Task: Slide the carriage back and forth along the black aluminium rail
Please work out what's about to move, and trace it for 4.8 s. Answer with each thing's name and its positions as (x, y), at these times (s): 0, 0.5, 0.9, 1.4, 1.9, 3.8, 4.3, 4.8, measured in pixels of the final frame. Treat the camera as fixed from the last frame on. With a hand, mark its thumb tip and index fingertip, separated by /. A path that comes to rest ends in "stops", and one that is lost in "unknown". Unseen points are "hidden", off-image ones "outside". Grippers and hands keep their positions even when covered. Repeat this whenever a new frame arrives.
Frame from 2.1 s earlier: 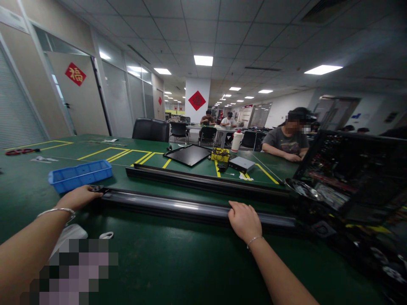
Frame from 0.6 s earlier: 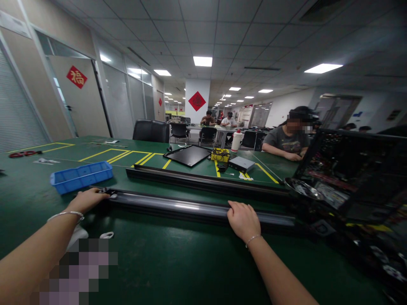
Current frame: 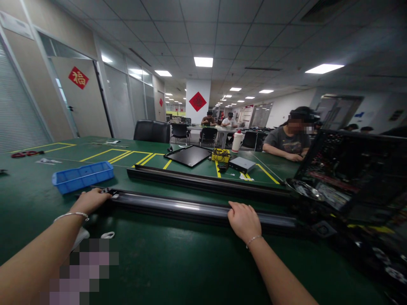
black wheeled rail carriage: (110, 192) (112, 193) (113, 193) (114, 194) (116, 194) hidden hidden (130, 196)
left hand: (110, 194)/(104, 195) (114, 195)/(112, 197) (116, 195)/(109, 196) stops

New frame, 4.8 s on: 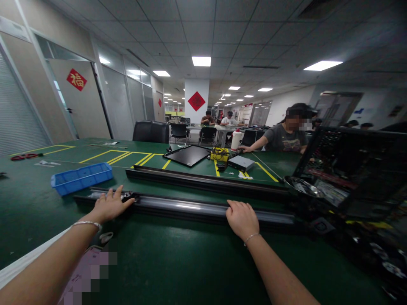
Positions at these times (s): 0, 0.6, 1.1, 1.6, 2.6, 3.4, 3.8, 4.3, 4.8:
black wheeled rail carriage: (129, 197) (132, 196) (134, 196) (136, 197) (141, 198) (144, 199) (146, 198) (149, 199) (150, 199)

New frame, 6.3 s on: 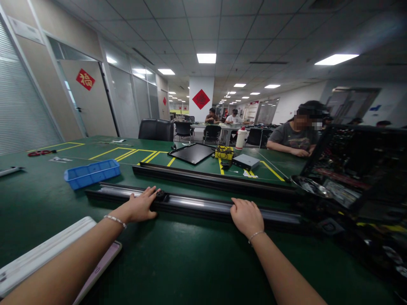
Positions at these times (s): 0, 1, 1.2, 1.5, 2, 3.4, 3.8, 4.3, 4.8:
black wheeled rail carriage: (162, 196) (166, 197) (169, 197) (169, 197) (170, 197) (176, 199) (177, 199) stops
left hand: (154, 213)/(159, 190) (160, 216)/(164, 191) (162, 217)/(166, 191) (161, 217)/(166, 191) (163, 217)/(167, 191) (169, 219)/(172, 192) (171, 220)/(174, 192) stops

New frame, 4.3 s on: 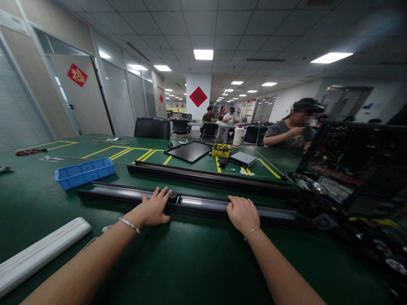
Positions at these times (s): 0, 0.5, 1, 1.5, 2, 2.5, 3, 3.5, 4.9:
black wheeled rail carriage: (174, 197) (175, 198) (175, 198) (176, 198) (179, 198) (180, 199) (180, 199) (181, 198) (186, 199)
left hand: (169, 219)/(171, 191) (169, 219)/(172, 191) (170, 219)/(173, 191) (171, 219)/(173, 192) (173, 220)/(175, 192) (175, 220)/(177, 192) (174, 220)/(177, 192) (176, 221)/(178, 192) (192, 217)/(182, 193)

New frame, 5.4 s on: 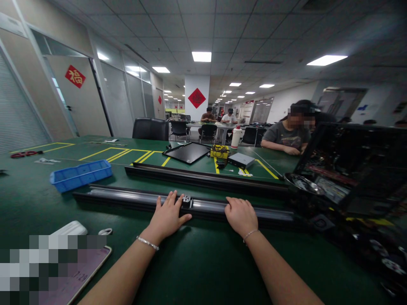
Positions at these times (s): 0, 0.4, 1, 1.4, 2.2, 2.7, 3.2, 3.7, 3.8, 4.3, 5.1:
black wheeled rail carriage: (186, 202) (187, 202) (189, 201) (191, 202) (196, 203) (199, 203) (200, 203) (201, 204) (202, 204) (204, 203) (206, 204)

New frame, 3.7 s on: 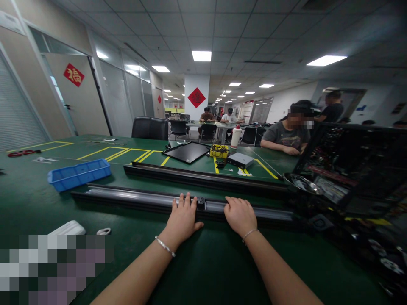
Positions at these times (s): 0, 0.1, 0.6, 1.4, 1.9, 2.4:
black wheeled rail carriage: (200, 203) (201, 204) (203, 203) (206, 204) (207, 204) (210, 204)

